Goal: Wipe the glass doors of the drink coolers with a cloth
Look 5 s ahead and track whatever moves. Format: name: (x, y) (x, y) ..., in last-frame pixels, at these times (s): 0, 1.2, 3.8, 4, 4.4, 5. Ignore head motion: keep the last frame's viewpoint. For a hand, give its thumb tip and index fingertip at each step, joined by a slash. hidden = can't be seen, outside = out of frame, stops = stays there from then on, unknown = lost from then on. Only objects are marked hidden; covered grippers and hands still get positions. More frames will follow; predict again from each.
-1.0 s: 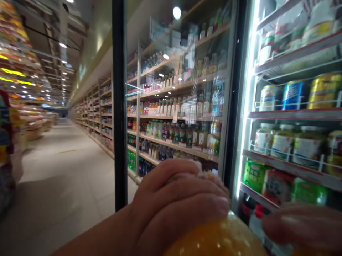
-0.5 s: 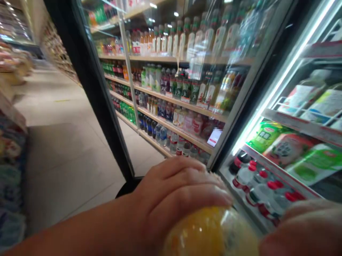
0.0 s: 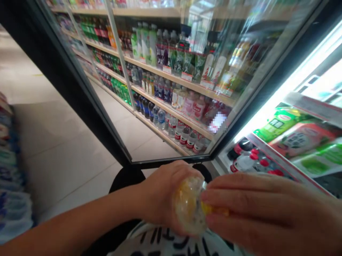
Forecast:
pale cleaning cloth: hidden hidden (110, 55) (131, 32) outside outside
clear bottle of yellow detergent: (193, 204) (206, 179) (199, 161) stops
left hand: (205, 239)/(204, 184) (208, 197)/(208, 167) (159, 89)/(144, 52) (165, 64)/(161, 26) unknown
right hand: (234, 241)/(204, 234) (214, 179)/(218, 175) (205, 131)/(201, 126) (202, 66)/(198, 40) (142, 21)/outside (197, 7)/outside

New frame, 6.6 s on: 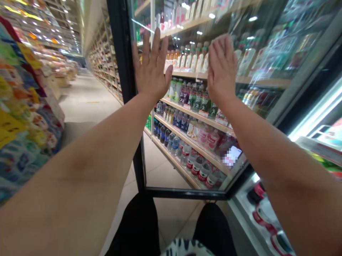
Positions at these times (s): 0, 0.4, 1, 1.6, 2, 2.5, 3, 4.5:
pale cleaning cloth: (222, 43) (204, 55) (183, 90) (225, 40) (224, 46) (217, 80) (203, 95) (168, 116)
left hand: (174, 68)/(168, 37) (175, 69)/(169, 36) (173, 68)/(168, 38) (173, 67)/(168, 37) (172, 68)/(168, 37) (172, 68)/(168, 37) (166, 73)/(163, 38) (168, 71)/(166, 37)
right hand: (204, 80)/(199, 59) (193, 89)/(183, 70) (187, 101)/(173, 87) (204, 76)/(200, 57) (206, 82)/(201, 63) (210, 99)/(203, 83) (206, 106)/(196, 94) (175, 122)/(162, 118)

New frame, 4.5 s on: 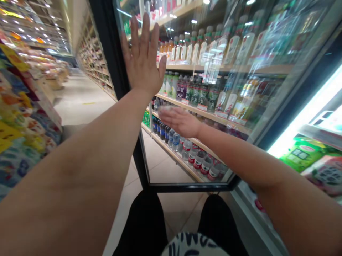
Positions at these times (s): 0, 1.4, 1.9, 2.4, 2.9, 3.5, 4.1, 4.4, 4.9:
pale cleaning cloth: (166, 112) (216, 80) (245, 84) (233, 100) (248, 73) (193, 73) (170, 109) (187, 74) (187, 89)
left hand: (162, 63)/(156, 24) (157, 61)/(157, 23) (156, 60)/(159, 24) (157, 60)/(153, 23) (160, 59)/(157, 25) (162, 57)/(158, 26) (162, 58)/(157, 26) (179, 72)/(172, 39) (199, 106)/(201, 86)
right hand: (173, 118)/(160, 115) (211, 105)/(201, 95) (232, 105)/(227, 91) (230, 111)/(227, 96) (239, 92)/(238, 74) (184, 96)/(177, 78) (178, 116)/(161, 107) (183, 91)/(184, 66) (234, 82)/(239, 62)

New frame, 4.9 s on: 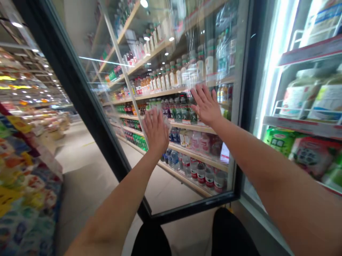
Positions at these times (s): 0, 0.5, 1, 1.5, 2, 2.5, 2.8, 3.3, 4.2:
pale cleaning cloth: (154, 118) (171, 132) (133, 135) (130, 140) (122, 117) (106, 87) (141, 110) (158, 117) (184, 128)
left hand: (169, 128)/(165, 113) (177, 139)/(179, 127) (142, 137)/(131, 122) (139, 143)/(130, 129) (133, 123)/(122, 108) (124, 102)/(110, 83) (143, 113)/(140, 98) unknown
right hand: (191, 102)/(190, 87) (194, 108)/(193, 95) (195, 109)/(194, 95) (195, 110)/(193, 96) (194, 110)/(193, 96) (194, 110)/(193, 96) (194, 110)/(193, 96) (198, 110)/(193, 96) (202, 108)/(203, 91)

